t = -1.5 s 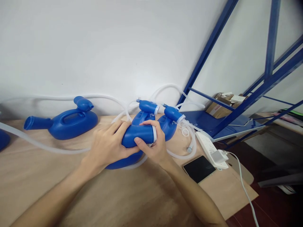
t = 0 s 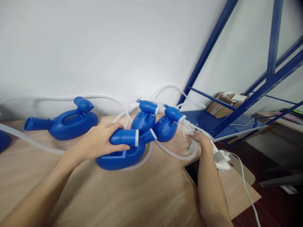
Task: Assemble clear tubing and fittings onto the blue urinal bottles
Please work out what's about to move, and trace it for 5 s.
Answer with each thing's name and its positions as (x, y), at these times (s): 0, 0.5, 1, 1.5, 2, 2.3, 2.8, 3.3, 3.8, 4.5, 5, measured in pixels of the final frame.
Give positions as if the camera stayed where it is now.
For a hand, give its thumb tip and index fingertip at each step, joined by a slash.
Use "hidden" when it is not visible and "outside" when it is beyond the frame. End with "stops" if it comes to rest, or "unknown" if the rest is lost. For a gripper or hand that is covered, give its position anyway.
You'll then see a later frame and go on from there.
blue funnel cup with handle: (124, 137) (99, 130) (121, 120) (123, 121) (124, 122) (124, 122) (125, 122) (124, 121) (124, 120) (126, 120) (123, 119)
clear tube with screw cap: (182, 158) (189, 158) (216, 159) (203, 164) (193, 160) (184, 166) (174, 171) (185, 154) (183, 153) (184, 151) (186, 153)
white ring for funnel cup: (137, 137) (113, 130) (120, 109) (126, 112) (126, 112) (127, 112) (128, 113) (126, 111) (126, 110) (129, 109) (125, 109)
left hand: (129, 145)/(123, 132) (106, 137)/(100, 125) (124, 120)/(121, 114) (128, 122)/(123, 118) (128, 123)/(123, 118) (129, 123)/(123, 118) (129, 123)/(124, 119) (129, 121)/(124, 118) (129, 119)/(125, 118) (131, 117)/(127, 115) (129, 118)/(124, 117)
right hand: (188, 134)/(192, 133) (197, 134)/(195, 131) (221, 133)/(214, 125) (187, 131)/(178, 129) (184, 126)/(174, 124) (164, 134)/(160, 130) (141, 139)/(148, 130) (142, 135)/(145, 128) (143, 134)/(143, 126) (144, 135)/(143, 127) (141, 135)/(148, 125)

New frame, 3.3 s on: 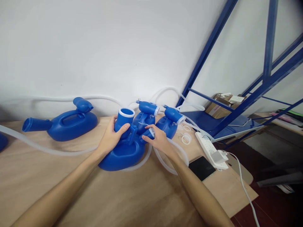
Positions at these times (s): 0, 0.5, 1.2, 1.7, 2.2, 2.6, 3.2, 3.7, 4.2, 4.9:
clear tube with screw cap: (185, 154) (182, 154) (184, 151) (186, 154) (188, 151) (185, 152) (189, 143) (189, 137) (187, 135) (190, 139)
right hand: (142, 135)/(145, 129) (143, 135)/(143, 127) (144, 135)/(143, 128) (141, 136)/(148, 125) (144, 131)/(145, 124) (142, 135)/(150, 125) (145, 135)/(149, 125) stops

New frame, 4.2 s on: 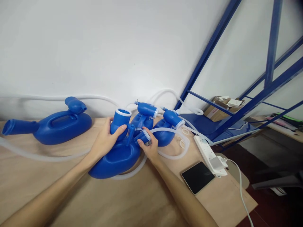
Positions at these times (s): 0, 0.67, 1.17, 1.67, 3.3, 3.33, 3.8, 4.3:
blue funnel cup with handle: (120, 122) (121, 124) (128, 130) (125, 130) (128, 195) (128, 184) (136, 152) (131, 151)
clear tube with screw cap: (187, 143) (190, 148) (192, 156) stops
white ring for funnel cup: (123, 112) (125, 116) (137, 123) (135, 123) hidden hidden hidden hidden
clear lid with strap: hidden hidden hidden hidden (157, 190) (160, 178) (158, 144) (153, 145)
left hand: (126, 123)/(120, 120) (127, 128)/(122, 119) (133, 138)/(127, 121) (129, 139)/(126, 122) (133, 154)/(137, 172) (133, 154)/(137, 172) (138, 164)/(135, 131) (132, 145)/(132, 137)
right hand: (138, 139)/(143, 127) (139, 140)/(144, 127) (185, 129)/(181, 129) unknown

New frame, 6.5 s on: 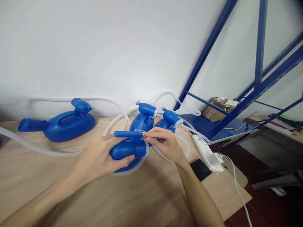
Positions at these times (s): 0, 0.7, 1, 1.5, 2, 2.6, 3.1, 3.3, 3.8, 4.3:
blue funnel cup with handle: (129, 149) (128, 152) (128, 153) (128, 157) (128, 158) (127, 155) (108, 125) (119, 124) (127, 129) (127, 128)
clear lid with strap: (147, 148) (145, 150) (144, 152) (145, 159) (146, 158) (145, 154) (128, 121) (135, 118) (140, 124) (140, 123)
left hand: (131, 154)/(134, 136) (128, 156)/(134, 138) (127, 157)/(134, 141) (127, 161)/(138, 140) (125, 163)/(136, 141) (127, 159)/(128, 145) (113, 131)/(108, 113) (123, 128)/(117, 114) (130, 132)/(124, 117) (130, 132)/(124, 117)
right hand: (145, 139)/(140, 135) (138, 143)/(139, 137) (136, 145)/(138, 140) (141, 148)/(142, 142) (139, 145)/(139, 143) (139, 143)/(139, 142) (141, 137)/(140, 131) (144, 133)/(141, 132) (141, 142)/(141, 141) (141, 140)/(139, 140)

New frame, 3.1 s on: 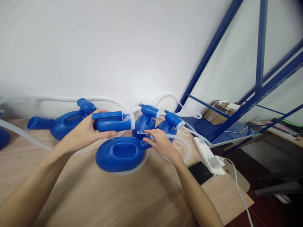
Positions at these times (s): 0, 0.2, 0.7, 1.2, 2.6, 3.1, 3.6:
blue funnel cup with handle: (114, 124) (123, 124) (131, 129) (130, 128) (132, 130) stops
clear lid with strap: (133, 122) (139, 119) (143, 125) (143, 124) (145, 126) stops
left hand: (118, 131)/(113, 113) (127, 128)/(121, 114) (133, 132)/(128, 118) (133, 132)/(128, 118) (134, 133)/(129, 118) (134, 132)/(128, 119) (135, 135)/(133, 120)
right hand: (144, 137)/(143, 132) (146, 134)/(144, 132) (144, 142)/(143, 142) (143, 141)/(141, 141) (144, 143)/(143, 145) (145, 143)/(144, 143) (147, 138)/(146, 134)

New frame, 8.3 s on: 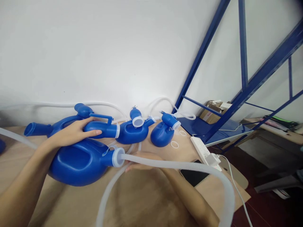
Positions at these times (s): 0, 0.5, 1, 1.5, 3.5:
blue funnel cup with handle: (102, 130) (99, 126) (103, 135) (103, 131) (90, 104)
blue urinal bottle: (80, 162) (78, 160) (82, 162) (79, 166) (68, 174)
clear tube with screw cap: (223, 178) (218, 172) (214, 167) (215, 186) (131, 179)
clear lid with strap: (118, 131) (116, 127) (117, 138) (116, 133) (72, 85)
left hand: (103, 129)/(104, 118) (100, 127)/(101, 115) (105, 134)/(106, 126) (103, 138)/(104, 123) (102, 118)/(93, 102)

